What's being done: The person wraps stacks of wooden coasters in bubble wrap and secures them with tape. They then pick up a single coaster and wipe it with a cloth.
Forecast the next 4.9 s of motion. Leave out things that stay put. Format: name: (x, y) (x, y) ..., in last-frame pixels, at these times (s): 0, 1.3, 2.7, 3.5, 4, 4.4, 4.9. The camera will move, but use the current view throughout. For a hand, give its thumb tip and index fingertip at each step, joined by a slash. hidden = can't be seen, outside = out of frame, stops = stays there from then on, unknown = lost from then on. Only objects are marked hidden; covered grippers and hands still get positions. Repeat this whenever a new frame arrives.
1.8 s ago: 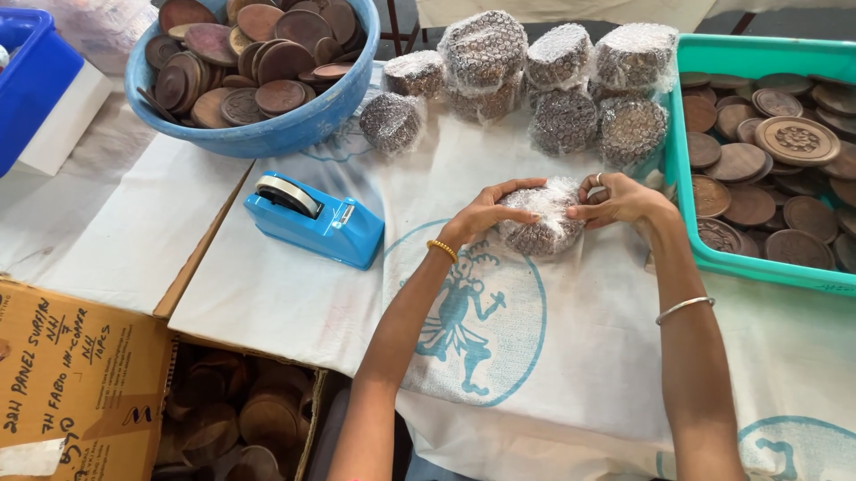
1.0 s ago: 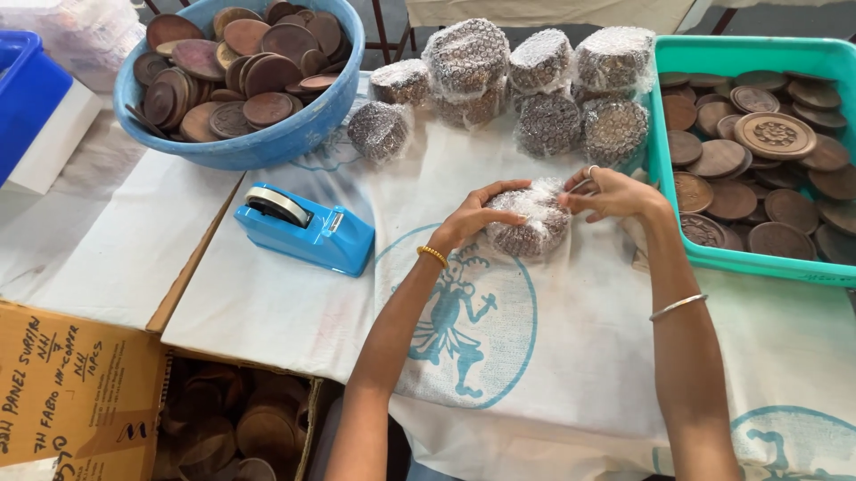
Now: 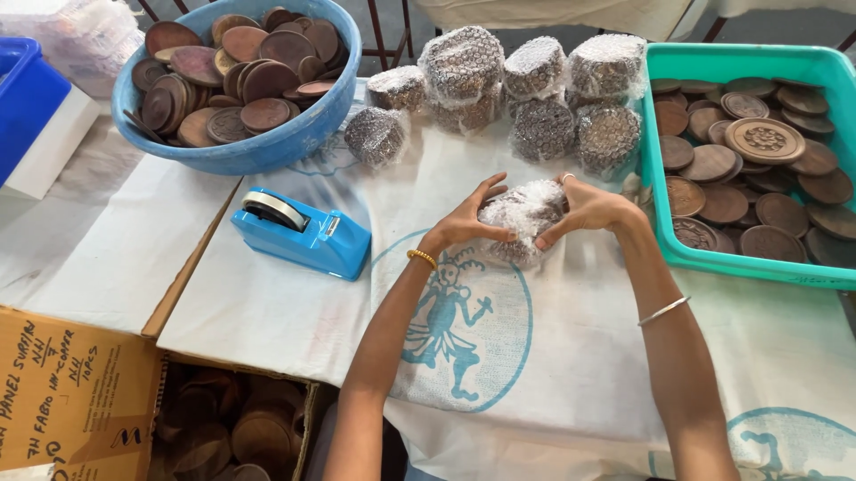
bubble-wrapped coaster stack: (523, 220) (497, 196) (615, 114) (613, 117) (613, 114) (603, 122) (603, 122)
left hand: (509, 242)/(504, 174) (493, 216)/(507, 183) (611, 155)/(632, 103) (598, 159)/(630, 103) (595, 163)/(625, 95) (502, 213)/(515, 152) outside/(194, 479)
right hand: (543, 248)/(553, 195) (536, 204)/(545, 157) (529, 207)/(532, 181) (527, 203)/(536, 175) (529, 200)/(535, 187) (532, 203)/(532, 194) (536, 201)/(536, 192)

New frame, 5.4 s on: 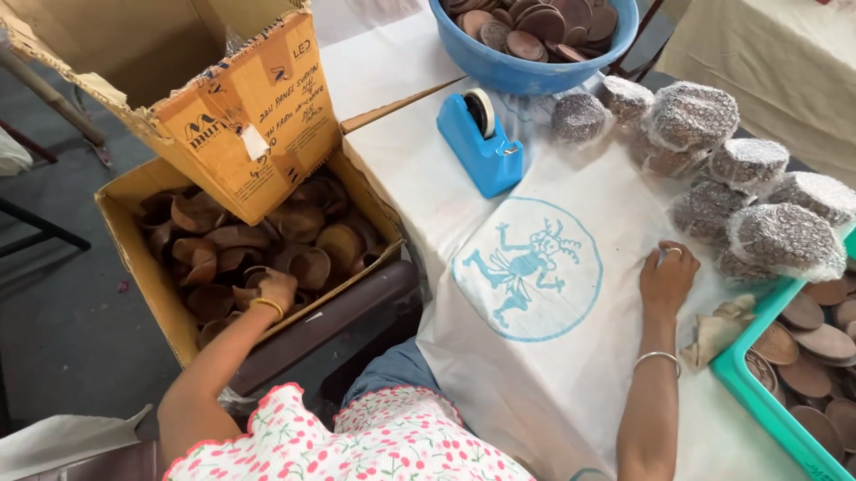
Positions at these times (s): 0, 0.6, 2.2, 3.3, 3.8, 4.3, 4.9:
round wooden coaster holder: hidden hidden hidden (611, 220) (602, 218) (606, 212) (706, 173)
beige wiping cloth: (718, 329) (718, 329) (718, 329) (665, 204) (626, 220) (627, 217) (741, 173)
left hand: (286, 289)/(282, 272) (311, 229)/(311, 235) (710, 208)/(761, 192) (549, 252)/(586, 266) unknown
right hand: (655, 251)/(662, 245) (658, 256)/(665, 249) (668, 265)/(684, 257) (655, 234)/(666, 222) (567, 239)/(598, 225) (564, 236)/(605, 215) (667, 191)/(709, 176)

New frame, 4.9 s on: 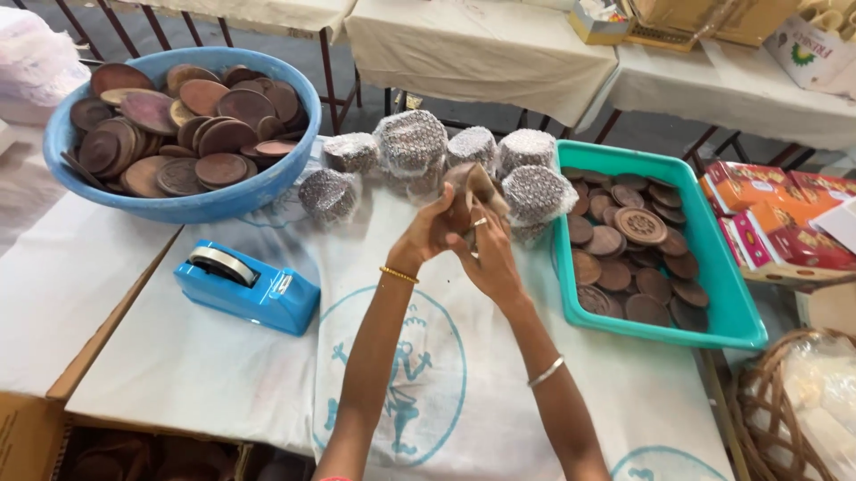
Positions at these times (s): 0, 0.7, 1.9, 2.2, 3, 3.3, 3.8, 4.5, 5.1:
round wooden coaster holder: (461, 203) (472, 230) (484, 217) (484, 231) (484, 221) (483, 228) (482, 231) (479, 237) (467, 219)
beige wiping cloth: (484, 191) (495, 193) (512, 196) (500, 198) (504, 227) (512, 202) (506, 191) (497, 202) (493, 228)
left hand: (437, 190)/(478, 189) (481, 205)/(497, 209) (486, 204)/(496, 188) (482, 200)/(507, 201) (493, 213)/(495, 187) (490, 209)/(502, 192) (475, 191)/(505, 200) (478, 196)/(504, 207) (472, 203)/(471, 178)
right hand: (448, 234)/(465, 201) (485, 226)/(493, 221) (496, 238)/(504, 231) (492, 229)/(499, 224) (480, 250)/(486, 245) (503, 227)/(514, 217) (495, 222)/(506, 217) (490, 225)/(497, 222) (464, 246)/(465, 224)

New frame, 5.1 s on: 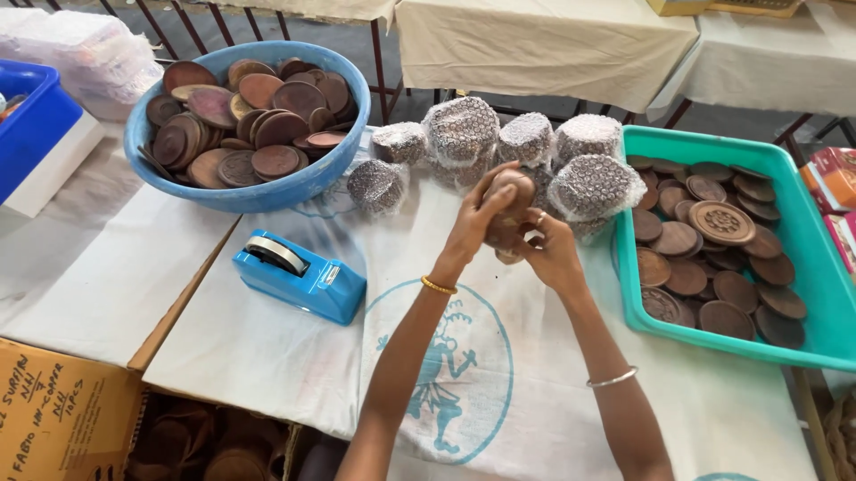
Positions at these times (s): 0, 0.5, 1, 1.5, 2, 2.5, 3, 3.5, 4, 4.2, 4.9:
round wooden coaster holder: (510, 214) (483, 234) (499, 250) (487, 242) (492, 254) (498, 257) (493, 252) (488, 260) (491, 255) stops
beige wiping cloth: (531, 235) (515, 211) (487, 250) (490, 249) (525, 230) (509, 266) (497, 267) (505, 233) (501, 260) (490, 263) (482, 252)
left hand: (516, 195)/(517, 166) (450, 214)/(492, 202) (472, 230)/(513, 216) (456, 220)/(495, 214) (481, 239)/(500, 233) (500, 260)/(505, 225) (483, 246)/(495, 221) (477, 246)/(494, 232) (477, 243)/(495, 223) (475, 247)/(498, 227) (461, 238)/(490, 223)
right hand: (508, 240)/(510, 216) (516, 229)/(520, 219) (488, 271)/(483, 259) (504, 267)/(489, 268) (506, 249)/(504, 246) (493, 280)/(499, 277) (501, 266)/(500, 260) (505, 254)/(505, 248) (496, 273)/(508, 272) (494, 278)/(492, 272) (481, 273)/(475, 261)

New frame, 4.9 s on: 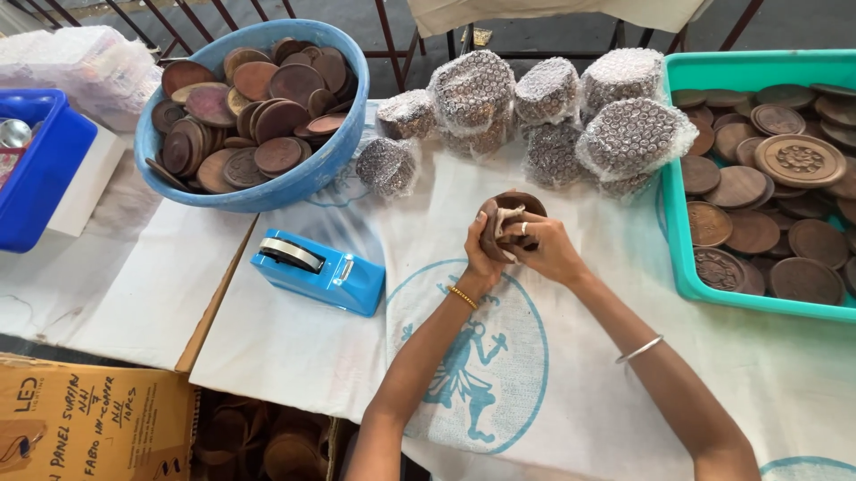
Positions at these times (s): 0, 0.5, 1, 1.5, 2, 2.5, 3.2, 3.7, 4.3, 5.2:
beige wiping cloth: (507, 224) (519, 217) (516, 214) (513, 234) (521, 226) (517, 208) (522, 215) (517, 219) (513, 215) (520, 207)
right hand: (507, 248)/(500, 235) (525, 234)/(526, 229) (514, 228)/(518, 215) (508, 248)/(508, 242) (530, 243)/(529, 239) (528, 231)/(526, 225) (524, 240)/(530, 228) (509, 235)/(506, 219) (516, 234)/(519, 236) (529, 230)/(531, 230)

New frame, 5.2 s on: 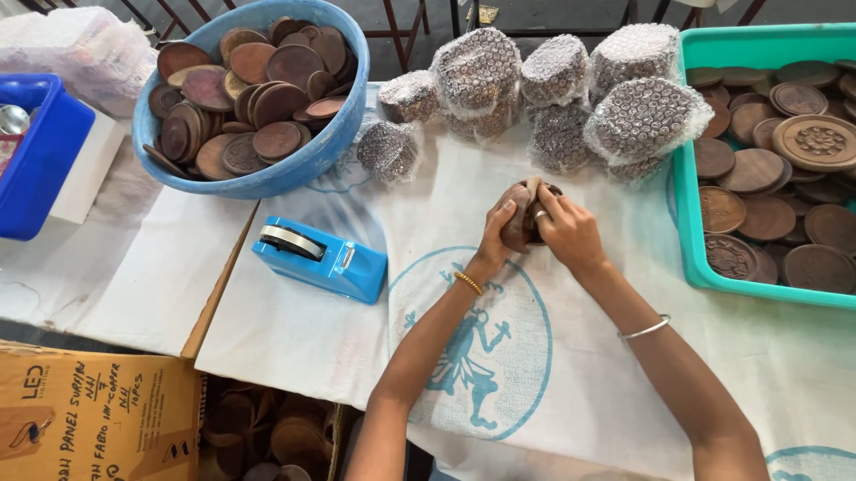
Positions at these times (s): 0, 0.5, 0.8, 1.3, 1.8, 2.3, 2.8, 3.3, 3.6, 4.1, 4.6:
round wooden coaster holder: (526, 216) (530, 219) (509, 194) (522, 203) (523, 210) (534, 199) (541, 193) (540, 193) (550, 194) (526, 190) (536, 192)
beige wiping cloth: (535, 192) (538, 242) (566, 186) (565, 178) (532, 173) (550, 164) (561, 165) (565, 173) (579, 176) (548, 174) (564, 189)
left hand: (510, 202)/(529, 183) (515, 214)/(534, 183) (471, 183)/(500, 163) (482, 190)/(507, 173) (511, 196)/(523, 202) (530, 205)/(530, 204) (532, 211)/(527, 210) (523, 203)/(524, 202) (530, 209)/(537, 202) (512, 197)/(521, 192) (515, 197)/(525, 191)
right hand: (544, 216)/(547, 216) (536, 242)/(529, 239) (572, 193)/(573, 187) (550, 193)/(551, 180) (530, 195)/(534, 184) (560, 174)/(549, 185) (568, 170)/(555, 181) (572, 170)/(559, 168) (585, 169)/(565, 176) (541, 192)/(541, 178) (563, 199)/(560, 185)

